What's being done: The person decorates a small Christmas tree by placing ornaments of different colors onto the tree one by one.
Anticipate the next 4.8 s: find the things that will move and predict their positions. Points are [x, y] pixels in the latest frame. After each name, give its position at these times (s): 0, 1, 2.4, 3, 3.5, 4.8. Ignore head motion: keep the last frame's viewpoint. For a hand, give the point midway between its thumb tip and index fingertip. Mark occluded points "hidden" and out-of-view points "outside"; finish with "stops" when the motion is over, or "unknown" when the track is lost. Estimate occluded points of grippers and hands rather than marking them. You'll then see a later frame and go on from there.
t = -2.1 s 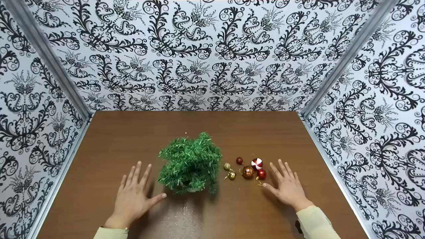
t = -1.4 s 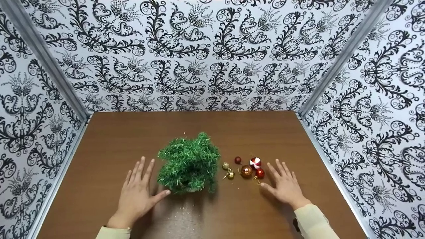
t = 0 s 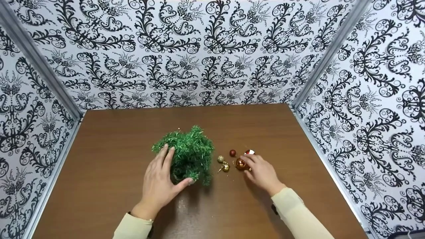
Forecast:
large copper ball ornament: [241, 164] [240, 165] [219, 173] [211, 177] [206, 178] hidden
left hand: [183, 165] [183, 164] [183, 164] [186, 168] [193, 182] [193, 181]
right hand: [245, 166] [242, 167] [220, 176] [210, 180] [207, 181] [202, 185]

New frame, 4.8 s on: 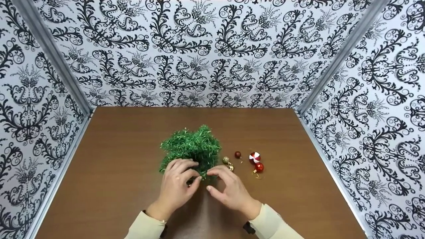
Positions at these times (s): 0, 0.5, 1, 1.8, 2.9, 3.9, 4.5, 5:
large copper ball ornament: hidden hidden [198, 195] [204, 184] [193, 186] stops
left hand: [200, 178] [201, 179] [200, 179] [197, 175] [195, 176] [195, 168] stops
right hand: [209, 183] [203, 184] [206, 182] [207, 175] [206, 178] [224, 176] [232, 171] [233, 171]

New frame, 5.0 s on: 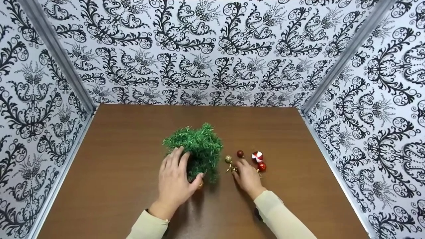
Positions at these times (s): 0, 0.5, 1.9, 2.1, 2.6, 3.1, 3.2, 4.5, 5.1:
small shiny gold ball ornament: [234, 169] [236, 170] [235, 170] [235, 170] [235, 170] [235, 169] [235, 169] [229, 174] [219, 179]
left hand: [196, 165] [190, 166] [185, 167] [184, 166] [183, 166] [183, 166] [183, 166] [184, 166] [192, 173]
right hand: [235, 170] [235, 170] [236, 171] [236, 171] [236, 171] [236, 170] [236, 170] [232, 176] [221, 180]

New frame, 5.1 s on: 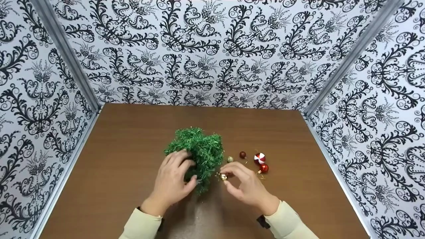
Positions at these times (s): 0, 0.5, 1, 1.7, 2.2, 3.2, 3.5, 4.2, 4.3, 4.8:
small shiny gold ball ornament: [224, 177] [214, 178] [216, 179] hidden hidden [210, 182] stops
left hand: [195, 172] [206, 181] [204, 177] [205, 177] [207, 179] [204, 173] [202, 174] [202, 176] [202, 176] [204, 172]
right hand: [224, 179] [216, 182] [217, 182] [210, 183] [211, 181] [214, 174] [214, 176] stops

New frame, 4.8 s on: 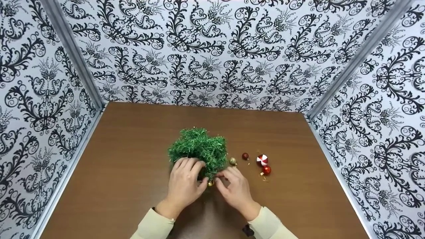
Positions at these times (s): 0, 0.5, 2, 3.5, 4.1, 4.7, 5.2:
left hand: [207, 173] [213, 169] [214, 169] [212, 169] [203, 171] [197, 172] [194, 171]
right hand: [218, 180] [220, 182] [267, 171] stops

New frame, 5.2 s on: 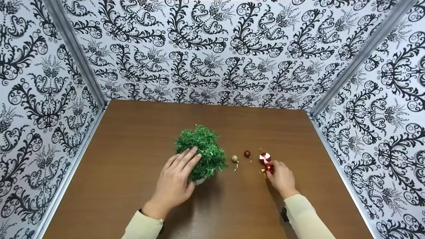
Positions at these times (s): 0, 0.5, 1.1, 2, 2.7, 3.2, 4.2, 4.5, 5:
shiny red ball ornament: [270, 168] [267, 169] [251, 166] [225, 173] [218, 177] [215, 183] [206, 183] stops
left hand: [195, 168] [196, 168] [197, 167] [204, 170] [207, 178] [201, 177] [203, 175] [202, 174] [204, 171]
right hand: [270, 169] [268, 171] [252, 169] [227, 176] [219, 179] [216, 184] [207, 179] [211, 176] [212, 172]

